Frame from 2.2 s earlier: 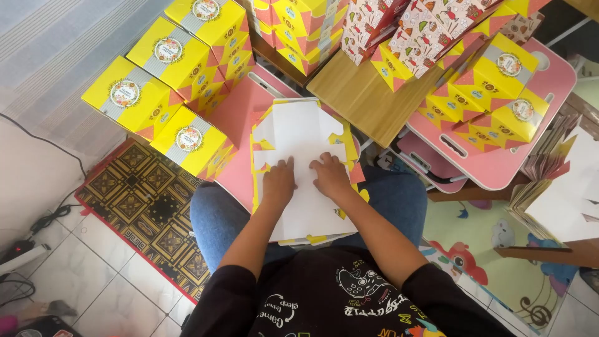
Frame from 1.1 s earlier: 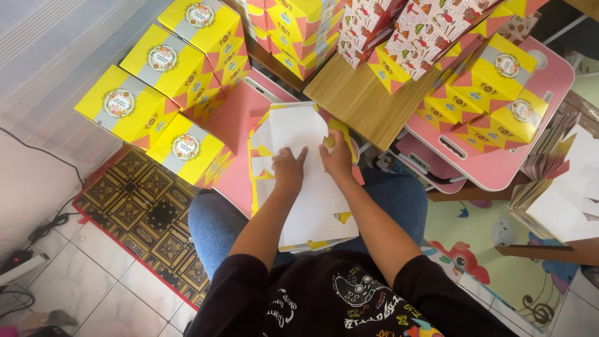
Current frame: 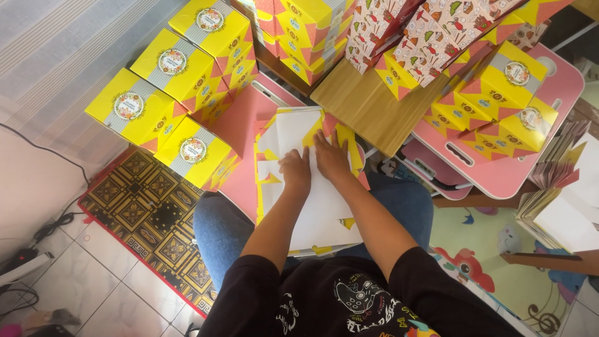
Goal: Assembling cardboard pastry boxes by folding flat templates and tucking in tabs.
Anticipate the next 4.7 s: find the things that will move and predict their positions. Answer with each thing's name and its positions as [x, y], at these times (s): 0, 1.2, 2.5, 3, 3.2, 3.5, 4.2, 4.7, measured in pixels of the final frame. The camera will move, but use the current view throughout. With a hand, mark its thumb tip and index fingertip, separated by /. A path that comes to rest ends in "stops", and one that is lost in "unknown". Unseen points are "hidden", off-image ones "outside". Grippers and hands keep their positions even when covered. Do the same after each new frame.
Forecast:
left hand: [298, 171]/[303, 148] [305, 169]/[276, 143] [315, 159]/[299, 140] [316, 165]/[305, 146] stops
right hand: [317, 149]/[314, 134] [313, 166]/[314, 148] [313, 166]/[315, 148] [309, 142]/[302, 124] [307, 128]/[296, 112] [308, 132]/[296, 111] [279, 139]/[277, 123] [296, 139]/[304, 119]

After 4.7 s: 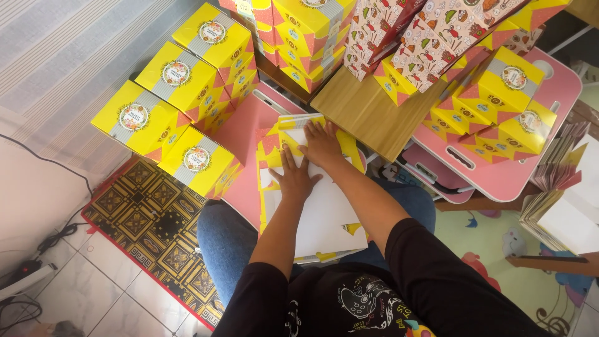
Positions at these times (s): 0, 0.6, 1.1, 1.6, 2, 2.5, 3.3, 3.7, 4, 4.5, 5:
left hand: [318, 174]/[305, 152] [318, 173]/[306, 148] [318, 173]/[306, 148] [316, 173]/[306, 148] [314, 175]/[306, 149] [303, 176]/[306, 149] [299, 177]/[283, 151] [264, 169]/[251, 155] [303, 185]/[294, 167] [304, 194]/[295, 175] [307, 224]/[300, 200]
right hand: [298, 145]/[305, 125] [334, 151]/[329, 138] [340, 181]/[356, 162] [314, 185]/[319, 167] [314, 178]/[317, 163] [326, 174]/[321, 166] [327, 161]/[321, 151] [326, 157]/[321, 153] [325, 157]/[321, 153] [327, 157]/[321, 155] [324, 166]/[322, 148]

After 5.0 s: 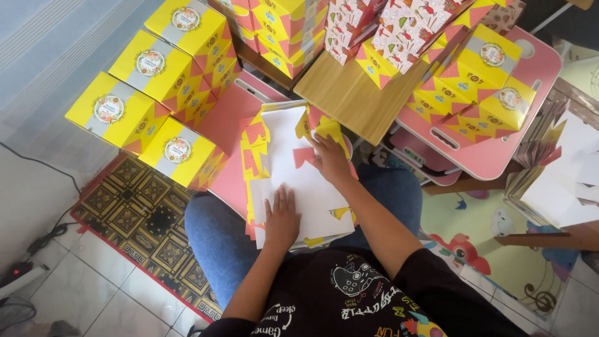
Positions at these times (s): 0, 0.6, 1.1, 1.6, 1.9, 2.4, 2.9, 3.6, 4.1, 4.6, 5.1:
yellow and pink cardboard box template with white inside: [295, 176] [297, 177] [298, 175] [298, 175] [297, 176] [298, 176] [296, 174] [296, 175] [286, 159] stops
left hand: [299, 214]/[291, 191] [249, 213]/[242, 199] [282, 221]/[275, 196] [289, 211]/[290, 195] [285, 206]/[292, 196] [286, 212]/[287, 189] [285, 212]/[281, 202] [282, 224]/[281, 202] [271, 204]/[275, 186] [262, 198]/[275, 183] [268, 195]/[275, 182]
right hand: [314, 155]/[311, 138] [347, 194]/[353, 180] [330, 200]/[328, 185] [317, 206]/[310, 190] [316, 204]/[307, 191] [320, 204]/[309, 183] [315, 202]/[314, 196] [315, 210]/[311, 199] [316, 186]/[303, 176] [339, 184]/[317, 171] [328, 187]/[324, 177]

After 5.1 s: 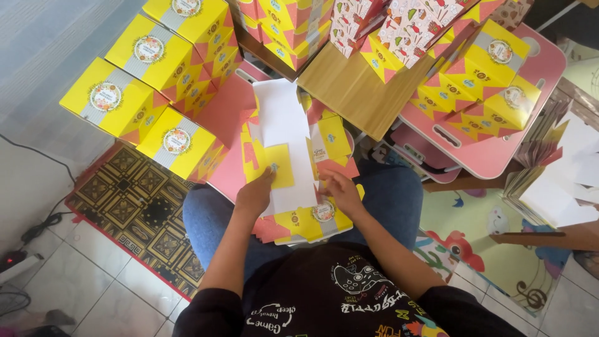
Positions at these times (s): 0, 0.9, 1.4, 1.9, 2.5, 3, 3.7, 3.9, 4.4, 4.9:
yellow and pink cardboard box template with white inside: [286, 150] [285, 150] [285, 148] [280, 158] [279, 162] [278, 161] [277, 158] [275, 156] [276, 150] [277, 148]
left hand: [266, 186]/[273, 173] [275, 181]/[266, 164] [282, 178]/[274, 159] [268, 213]/[265, 182] [261, 209]/[262, 187] [260, 196]/[259, 186] [288, 220]/[282, 210] [281, 210]/[274, 205] [280, 196]/[262, 178] [270, 194]/[264, 201]
right hand: [327, 180]/[323, 169] [313, 196]/[304, 178] [306, 208]/[305, 175] [335, 199]/[332, 181] [317, 210]/[318, 181] [320, 206]/[319, 186] [319, 199]/[310, 187] [314, 197]/[311, 185] [314, 190]/[308, 170] [317, 190]/[310, 170]

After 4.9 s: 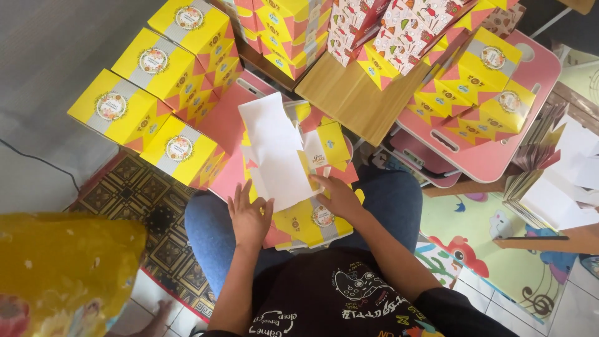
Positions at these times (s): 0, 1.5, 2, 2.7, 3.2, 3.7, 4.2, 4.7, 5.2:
yellow and pink cardboard box template with white inside: [278, 155] [281, 157] [279, 158] [287, 158] [285, 161] stops
left hand: [271, 201]/[266, 208] [312, 183]/[311, 186] [312, 183]/[310, 180] [316, 189]/[306, 177] [324, 196]/[315, 182] [317, 189]/[314, 180] [314, 185]/[315, 172] [257, 187]/[268, 177] [284, 189]/[282, 170]
right hand: [319, 195]/[312, 176] [324, 207]/[312, 187] [321, 210]/[313, 184] [325, 199]/[327, 194] [325, 195]/[329, 196] [324, 195]/[327, 194] [330, 203]/[327, 197] [318, 215]/[310, 202] [292, 229]/[290, 222]

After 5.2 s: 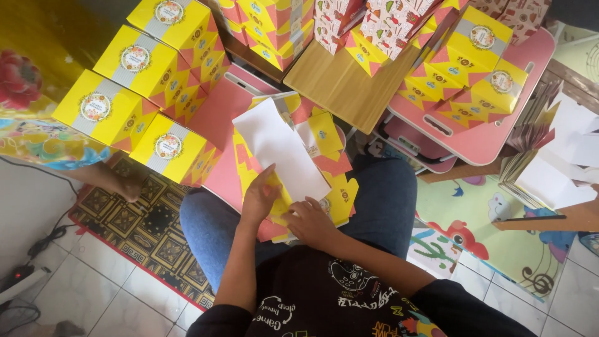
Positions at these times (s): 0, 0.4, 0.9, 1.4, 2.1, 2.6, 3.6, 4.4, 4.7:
yellow and pink cardboard box template with white inside: [279, 160] [277, 161] [282, 158] [284, 159] [285, 158] [286, 158] [288, 159] stops
left hand: [277, 185]/[274, 166] [280, 183]/[270, 173] [291, 178]/[281, 170] [294, 178]/[285, 167] [295, 179]/[286, 164] [299, 180]/[290, 164] [303, 183]/[293, 168] [305, 187]/[303, 174] [301, 187]/[306, 184]
right hand: [287, 225]/[285, 217] [297, 214]/[297, 212] [314, 196]/[318, 195] [318, 191]/[322, 190] [325, 187]/[327, 188] [324, 189]/[328, 193] [325, 186]/[331, 192] [310, 191]/[318, 173] [307, 196]/[317, 173]

